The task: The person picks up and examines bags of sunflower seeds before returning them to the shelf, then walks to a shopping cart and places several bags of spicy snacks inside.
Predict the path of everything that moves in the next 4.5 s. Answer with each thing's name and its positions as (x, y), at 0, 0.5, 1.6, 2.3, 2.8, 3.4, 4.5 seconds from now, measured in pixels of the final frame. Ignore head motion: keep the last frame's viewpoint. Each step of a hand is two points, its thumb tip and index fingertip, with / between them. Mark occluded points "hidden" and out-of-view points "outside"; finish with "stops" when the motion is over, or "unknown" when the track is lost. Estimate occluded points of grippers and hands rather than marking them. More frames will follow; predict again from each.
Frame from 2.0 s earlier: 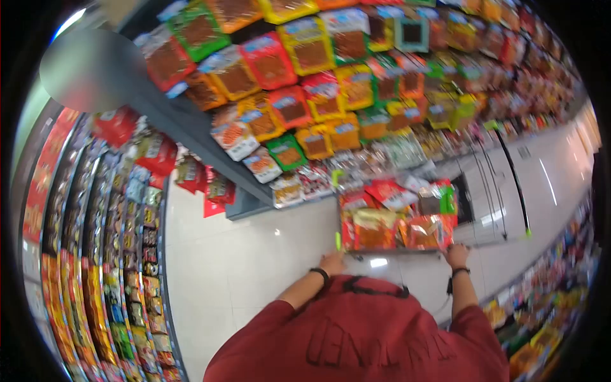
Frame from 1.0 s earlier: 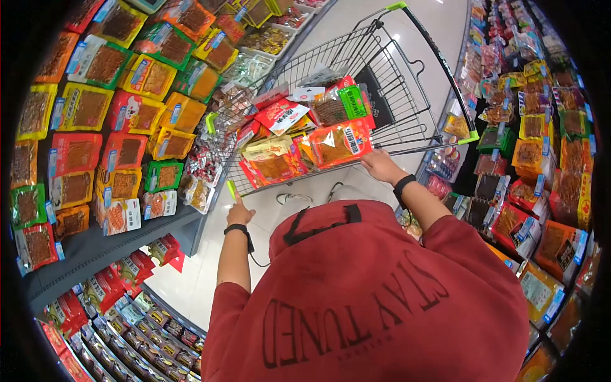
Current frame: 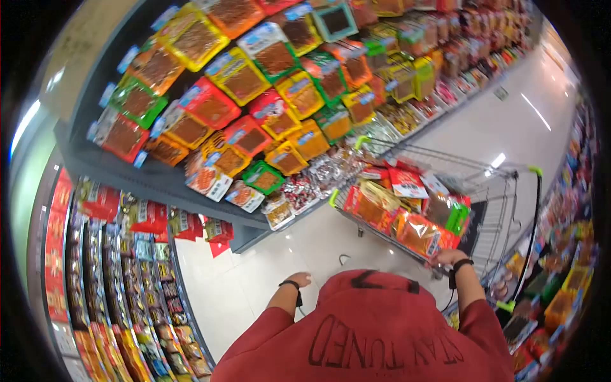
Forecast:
orange-red spicy snack bag with white label: (425, 237) (425, 237) (417, 243) (421, 242) (433, 208) (351, 253) (235, 310)
clear dark snack bag with green label: (446, 213) (447, 217) (445, 226) stops
left hand: (310, 281)/(310, 275) (309, 293)/(309, 291) (315, 284)/(314, 284) (403, 245)/(407, 203) (415, 242)/(413, 220) (335, 265)/(340, 259) (230, 305)/(243, 301)
right hand: (431, 264)/(428, 266) (446, 224)/(445, 222) (426, 261)/(430, 256) (438, 229)/(431, 228) (444, 245)/(449, 219) (365, 279)/(366, 257) (245, 332)/(250, 314)

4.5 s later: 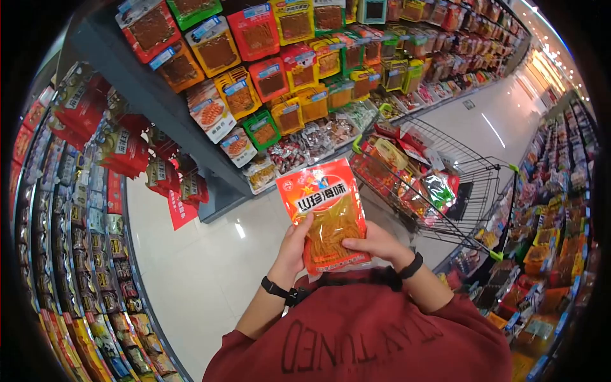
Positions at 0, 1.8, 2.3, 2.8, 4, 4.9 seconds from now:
orange-red spicy snack bag with white label: (325, 216) (392, 160) (394, 157) (399, 149) (443, 127) (454, 125)
orange-red spicy snack bag with white label: (418, 202) (418, 202) (418, 202) (418, 202) (446, 161) (417, 122)
left hand: (309, 215)/(321, 212) (386, 156)/(385, 164) (385, 153)/(387, 165) (390, 146)/(392, 156) (442, 129)/(437, 135) (451, 133)/(444, 127)
right hand: (345, 242)/(336, 225) (428, 213)/(426, 213) (431, 216)/(429, 217) (450, 189)/(451, 187) (497, 147)/(495, 148) (475, 131)/(470, 117)

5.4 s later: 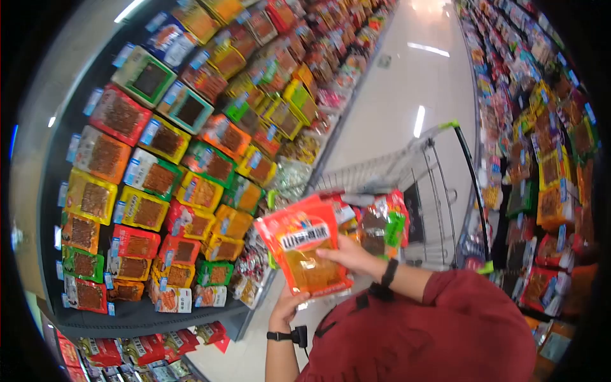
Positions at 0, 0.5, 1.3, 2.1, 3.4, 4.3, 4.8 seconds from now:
orange-red spicy snack bag with white label: (305, 250) (276, 274) (273, 250) (310, 224) (300, 230) (371, 195) (378, 230)
orange-red spicy snack bag with white label: (320, 212) (268, 259) (275, 244) (309, 219) (298, 227) (368, 194) (364, 227)
left hand: (309, 291)/(302, 271) (300, 300)/(286, 283) (289, 281)/(281, 271) (271, 289)/(270, 286) (269, 314)/(270, 309) (295, 355)/(297, 357) (288, 341)/(290, 341)
right hand: (318, 252)/(314, 239) (320, 298)/(302, 265) (299, 274)/(288, 253) (324, 242)/(325, 226) (310, 247)/(308, 233) (375, 214)/(377, 203) (354, 234)/(359, 223)

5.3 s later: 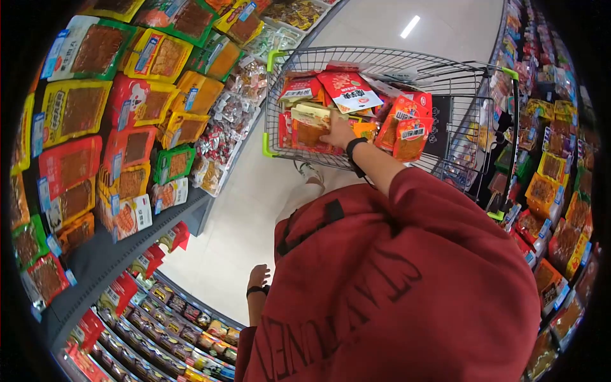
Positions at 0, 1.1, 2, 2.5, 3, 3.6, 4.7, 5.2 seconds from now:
pale yellow spicy snack bag: (312, 126) (321, 134) (324, 135) (326, 134) (325, 135) (330, 133) (320, 129) (312, 127)
left hand: (266, 265)/(267, 266) (285, 139)/(290, 135) (272, 145)/(274, 139) (276, 147)/(278, 141) (275, 149)/(277, 145) (270, 151)/(273, 147) (242, 153)/(244, 148) (243, 152)/(244, 146)
right hand: (322, 138)/(332, 118) (339, 150)/(338, 149) (340, 159)/(331, 155) (343, 161)/(339, 158) (344, 157)/(345, 158) (356, 136)/(356, 135) (330, 140)/(337, 139) (326, 135)/(328, 135)

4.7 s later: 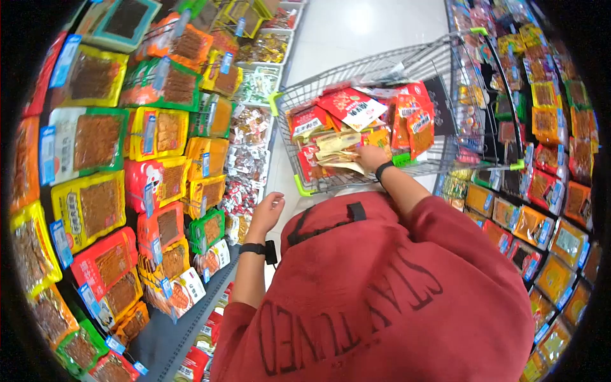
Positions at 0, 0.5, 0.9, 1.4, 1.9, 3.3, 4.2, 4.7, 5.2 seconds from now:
wire shopping cart with green corners: (387, 117) (387, 117) (387, 117) (421, 120) (440, 99) outside outside hidden hidden
pale yellow spicy snack bag: (341, 153) (335, 155) (349, 158) (379, 175) (409, 150) outside outside outside hidden
left hand: (283, 201)/(282, 196) (285, 200)/(282, 194) (295, 196)/(290, 194) (308, 187)/(302, 194) (323, 164)/(318, 163) (363, 5)/(358, 9) outside outside outside
right hand: (355, 160)/(360, 156) (352, 157)/(352, 156) (364, 155)/(360, 151) (415, 168)/(407, 162) (434, 148)/(427, 140) (454, 13)/(449, 9) outside outside unknown

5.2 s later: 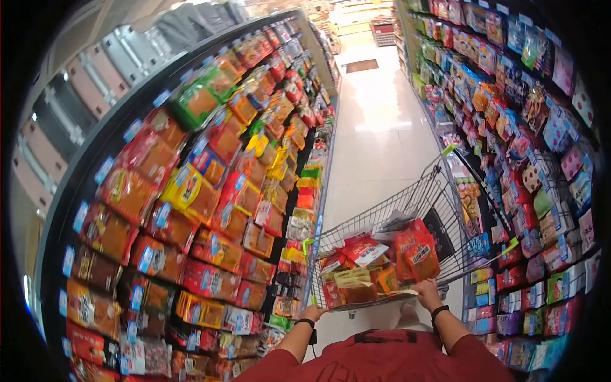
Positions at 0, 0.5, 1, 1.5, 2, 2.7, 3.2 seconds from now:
wire shopping cart with green corners: (396, 250) (394, 180) (387, 145) (379, 121) (366, 99) (357, 78) (356, 65)
pale yellow spicy snack bag: (394, 293) (380, 211) (365, 171) (362, 138) stops
left hand: (329, 309)/(320, 309) (337, 245)/(327, 245) (348, 192)/(341, 198) (345, 153)/(341, 160) (329, 140)/(326, 143) (341, 102)/(337, 107) (349, 83)/(347, 88)
right hand: (418, 292)/(411, 290) (396, 208)/(388, 208) (373, 173)/(371, 175) (377, 131)/(379, 132) (383, 97)/(383, 98) (379, 73)/(378, 73) (372, 68)/(367, 66)

